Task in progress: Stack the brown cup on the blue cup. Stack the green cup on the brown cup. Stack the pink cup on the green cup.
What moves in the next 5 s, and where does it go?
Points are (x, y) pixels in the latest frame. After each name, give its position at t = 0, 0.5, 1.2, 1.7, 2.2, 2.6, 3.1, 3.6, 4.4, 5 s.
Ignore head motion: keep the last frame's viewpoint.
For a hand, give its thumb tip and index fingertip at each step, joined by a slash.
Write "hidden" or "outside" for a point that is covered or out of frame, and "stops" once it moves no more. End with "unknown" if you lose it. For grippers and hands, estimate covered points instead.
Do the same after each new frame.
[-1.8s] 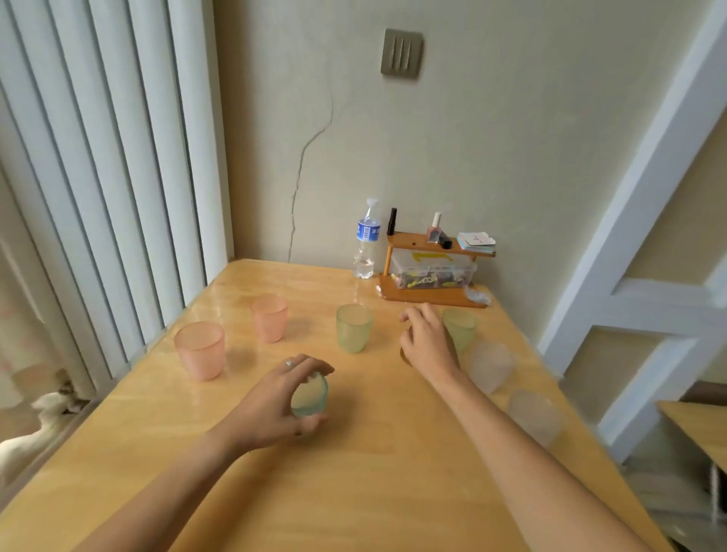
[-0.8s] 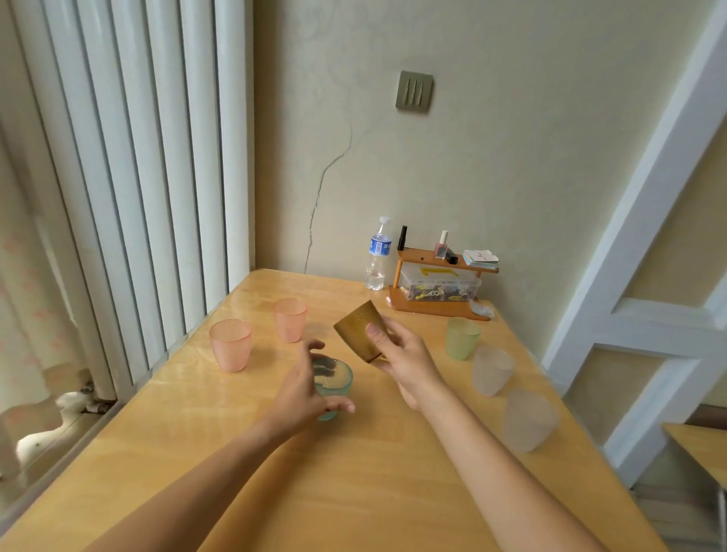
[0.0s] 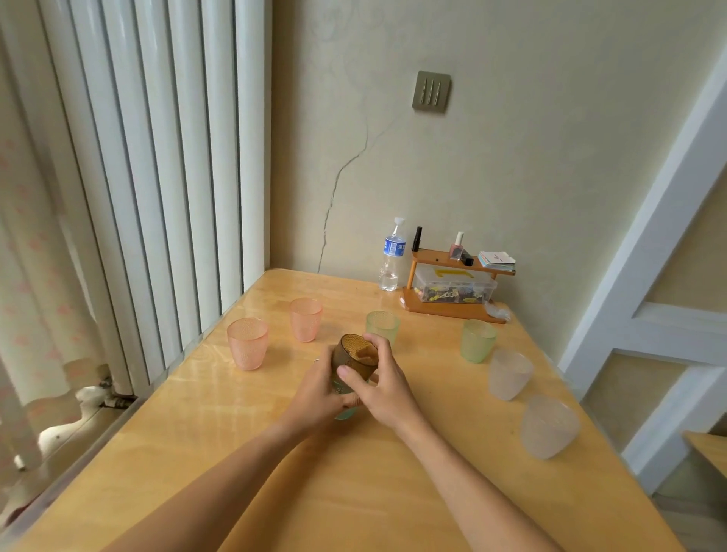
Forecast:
blue cup: (345, 402) (341, 403) (344, 401) (343, 400) (344, 402) (343, 404) (340, 403) (341, 399) (345, 400) (359, 377)
brown cup: (354, 360) (344, 366) (347, 367) (346, 366) (347, 369) (345, 383) (358, 360) stops
green cup: (382, 327) (382, 327) (382, 327) (380, 338) (362, 324) (349, 349) (360, 343) stops
pink cup: (249, 343) (249, 343) (249, 343) (249, 343) (249, 343) (249, 343) (249, 343) (249, 340) (355, 325) (367, 315)
left hand: (369, 394)/(352, 352) (344, 406)/(348, 358) (362, 381)/(349, 359) (362, 382)/(349, 358) (363, 384)/(350, 354) (359, 387)/(349, 358) (291, 385)/(287, 342) (269, 347)/(229, 329) (371, 340)/(346, 306) (372, 331)/(356, 309)
right hand: (339, 371)/(359, 339) (328, 383)/(349, 343) (367, 327)/(377, 311) (368, 340)/(390, 314) (353, 332)/(366, 297) (335, 372)/(349, 322) (329, 389)/(359, 341) (326, 397)/(351, 369) (326, 391)/(356, 363) (338, 371)/(367, 350)

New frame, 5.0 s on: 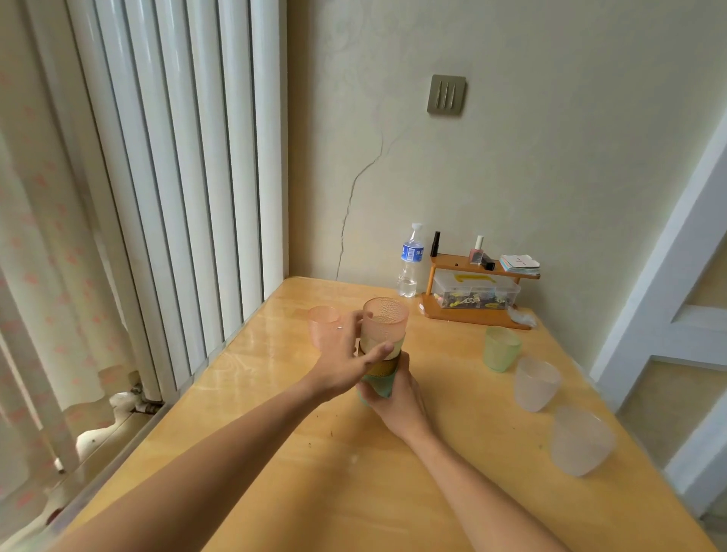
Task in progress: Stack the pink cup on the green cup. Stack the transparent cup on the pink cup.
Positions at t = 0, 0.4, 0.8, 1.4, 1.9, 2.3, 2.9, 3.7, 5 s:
pink cup: (324, 324) (324, 324) (333, 314) (390, 283) (387, 304) (385, 303) (385, 302) (381, 317) (387, 315)
transparent cup: (535, 384) (535, 384) (535, 384) (535, 384) (535, 384) (535, 384) (530, 384) (383, 281) (389, 285)
left hand: (389, 340)/(373, 317) (340, 333)/(321, 306) (339, 321)/(331, 319) (398, 291)/(383, 275) (401, 329)/(370, 285) (400, 332)/(376, 299) (396, 337)/(370, 296) (400, 338)/(372, 298) (407, 312)/(379, 282)
right hand: (356, 380)/(385, 359) (357, 382)/(384, 357) (359, 380)/(385, 357) (359, 382)/(384, 357) (358, 381)/(385, 357) (425, 356)/(436, 340) (512, 376)/(527, 354) (366, 283)/(374, 250) (515, 396)/(537, 379)

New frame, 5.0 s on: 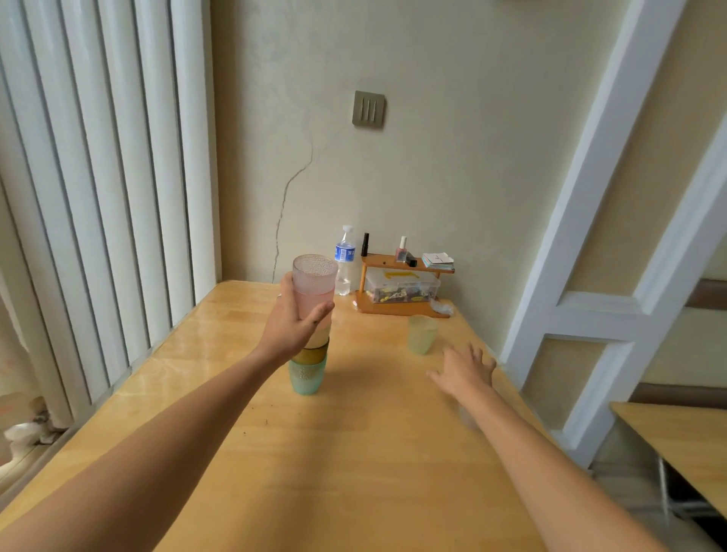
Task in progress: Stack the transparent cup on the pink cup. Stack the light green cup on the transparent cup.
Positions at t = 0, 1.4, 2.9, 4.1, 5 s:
pink cup: (314, 323) (313, 324) (323, 311) (309, 317) (308, 316)
pink cup: (314, 305) (313, 309) (325, 293) (309, 301) (311, 298)
transparent cup: (315, 278) (308, 291) (330, 267) (303, 277) (306, 276)
transparent cup: (470, 407) (304, 261) (335, 242) (300, 253) (304, 252)
light green cup: (421, 335) hidden (422, 330) (314, 237) (321, 234)
left hand: (333, 302)/(307, 277) (335, 304)/(304, 272) (342, 280)/(316, 251) (330, 293)/(296, 250) (323, 360)/(305, 316)
right hand: (430, 371)/(448, 355) (289, 267)/(305, 235) (405, 332)/(422, 317) (291, 245)/(304, 214) (293, 263)/(323, 240)

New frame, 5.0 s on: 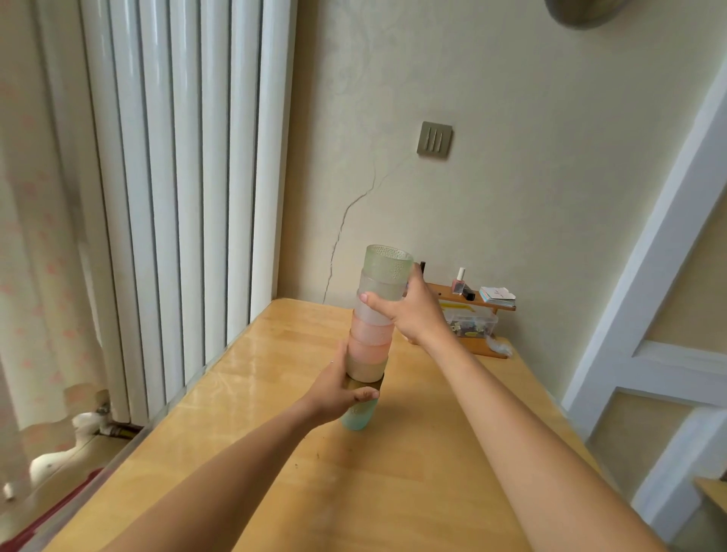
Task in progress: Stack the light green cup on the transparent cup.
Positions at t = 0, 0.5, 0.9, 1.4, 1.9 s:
blue cup: (359, 414) (358, 414) (358, 413) (363, 386) (372, 363)
brown cup: (363, 386) (362, 387) (362, 387) (366, 364) (375, 345)
green cup: (366, 368) (365, 368) (365, 369) (370, 346) (378, 330)
pink cup: (369, 349) (369, 350) (368, 349) (374, 325) (383, 309)
pink cup: (373, 330) (371, 332) (373, 330) (377, 307) (386, 295)
transparent cup: (376, 311) (376, 311) (376, 311) (382, 290) (390, 280)
transparent cup: (382, 289) (379, 291) (380, 290) (386, 271) (393, 264)
light green cup: (387, 265) (385, 265) (385, 264) (391, 246) (397, 244)
left hand: (379, 396)/(362, 346) (380, 400)/(361, 351) (371, 411)/(357, 361) (367, 390)/(359, 346) (380, 363)/(372, 330)
right hand: (361, 294)/(390, 272) (356, 316)/(389, 279) (350, 340)/(381, 306) (358, 331)/(380, 305) (369, 313)/(388, 292)

